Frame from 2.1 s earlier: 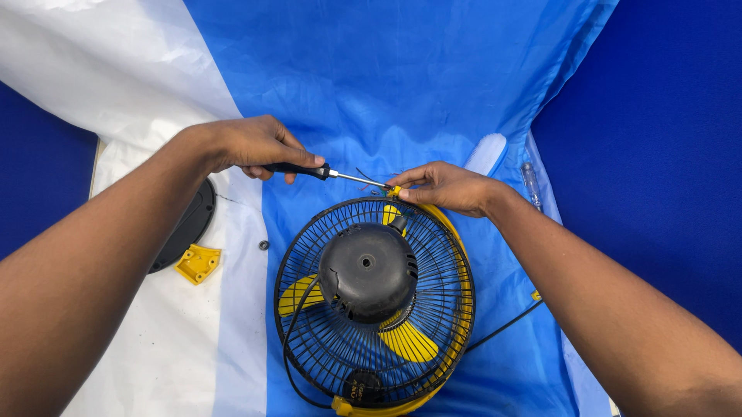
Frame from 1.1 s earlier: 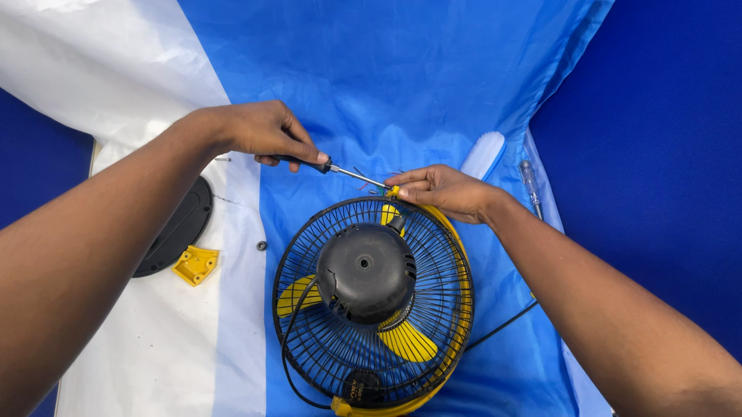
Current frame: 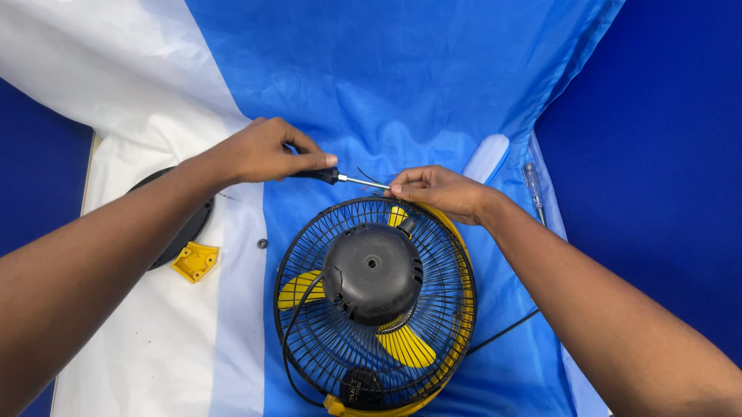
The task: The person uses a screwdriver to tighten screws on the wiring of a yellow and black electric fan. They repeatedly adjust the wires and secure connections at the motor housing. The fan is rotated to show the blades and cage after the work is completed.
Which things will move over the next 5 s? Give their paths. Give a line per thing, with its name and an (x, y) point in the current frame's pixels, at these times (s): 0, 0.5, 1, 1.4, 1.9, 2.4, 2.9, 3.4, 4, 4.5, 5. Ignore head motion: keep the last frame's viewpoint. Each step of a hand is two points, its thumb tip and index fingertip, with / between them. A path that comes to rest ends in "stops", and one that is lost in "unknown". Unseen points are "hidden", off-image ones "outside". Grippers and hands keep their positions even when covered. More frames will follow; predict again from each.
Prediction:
black-handled screwdriver: (332, 176) (327, 172) (329, 174) (328, 171) (327, 167) stops
left hand: (326, 167)/(317, 169) (320, 161)/(304, 174) (327, 165)/(318, 186) (326, 175)/(318, 181) (322, 165)/(305, 180) (318, 171)/(289, 179) (314, 181)/(319, 160) (311, 168)/(319, 162) (318, 160)/(308, 173) (318, 168)/(316, 178) (315, 182)/(324, 167)
right hand: (393, 191)/(385, 198) (402, 187)/(384, 190) (410, 191)/(393, 200) (408, 191)/(392, 199) (404, 189)/(388, 194) (398, 190)/(386, 192) (402, 191)/(390, 195) (391, 186)/(378, 195) (399, 182)/(383, 199) stops

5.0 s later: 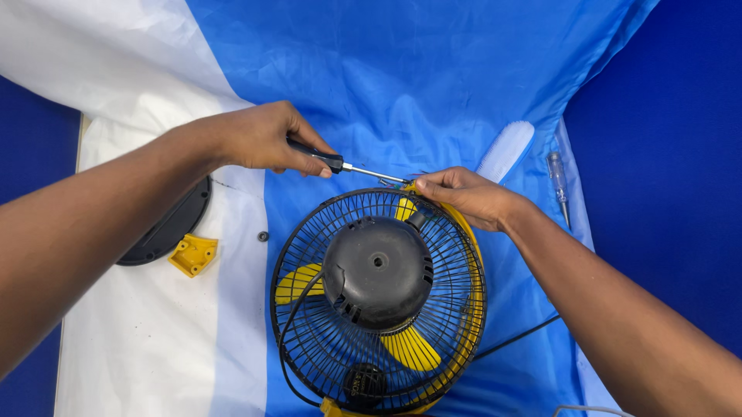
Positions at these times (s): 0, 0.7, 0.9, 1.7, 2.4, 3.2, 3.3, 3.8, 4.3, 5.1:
black-handled screwdriver: (337, 162) (335, 152) (334, 156) (321, 332) stops
yellow and black electric fan: (378, 297) (380, 296) (378, 298) (379, 300) (387, 294) (400, 351) (398, 338) (389, 304) (380, 300) (409, 248)
left hand: (327, 178)/(336, 162) (325, 160)/(317, 162) (326, 166)/(321, 164) (294, 199)/(292, 168) (304, 282)/(300, 267) (384, 408)/(327, 333) (356, 389)/(285, 327) (360, 403)/(295, 336) (289, 332)/(241, 316) (257, 303)/(269, 276)
right hand: (417, 182)/(400, 197) (403, 180)/(390, 187) (403, 181)/(390, 188) (451, 200)/(449, 184) (488, 255)/(473, 270) (455, 271)/(443, 221) (462, 261)/(456, 222) (474, 249)/(440, 265) (443, 287)/(440, 282) (493, 243)/(503, 204)

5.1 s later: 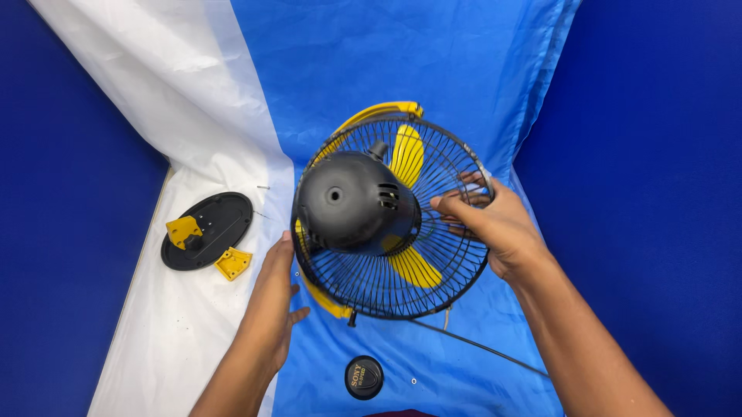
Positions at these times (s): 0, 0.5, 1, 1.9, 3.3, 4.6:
yellow and black electric fan: (388, 218) (416, 170) (403, 160) (399, 147) (338, 187) (367, 187)
left hand: (285, 233)/(290, 240) (274, 194)/(277, 196) (301, 181)/(348, 177) (419, 231)/(431, 183) (316, 183)/(353, 176) (345, 183)/(372, 174)
right hand: (438, 202)/(449, 188) (448, 163)/(499, 125) (423, 163)/(483, 82) (347, 256)/(319, 162) (461, 179)/(444, 169) (467, 197)/(457, 180)

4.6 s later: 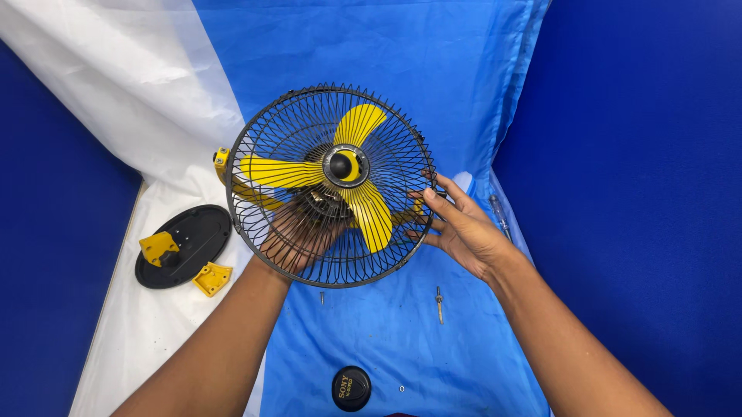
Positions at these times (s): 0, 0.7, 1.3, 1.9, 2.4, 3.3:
yellow and black electric fan: (330, 186) (330, 180) (336, 200) (340, 225) (343, 221) (342, 211)
left hand: (308, 184)/(335, 173) (315, 175)/(338, 170) (322, 205)/(340, 190) (331, 266)/(354, 250) (250, 244)/(297, 240) (276, 228)/(261, 232)
right hand: (428, 192)/(419, 175) (424, 194)/(430, 153) (427, 201)/(427, 174) (421, 216)/(421, 194) (425, 204)/(421, 190) (440, 180)/(441, 176)

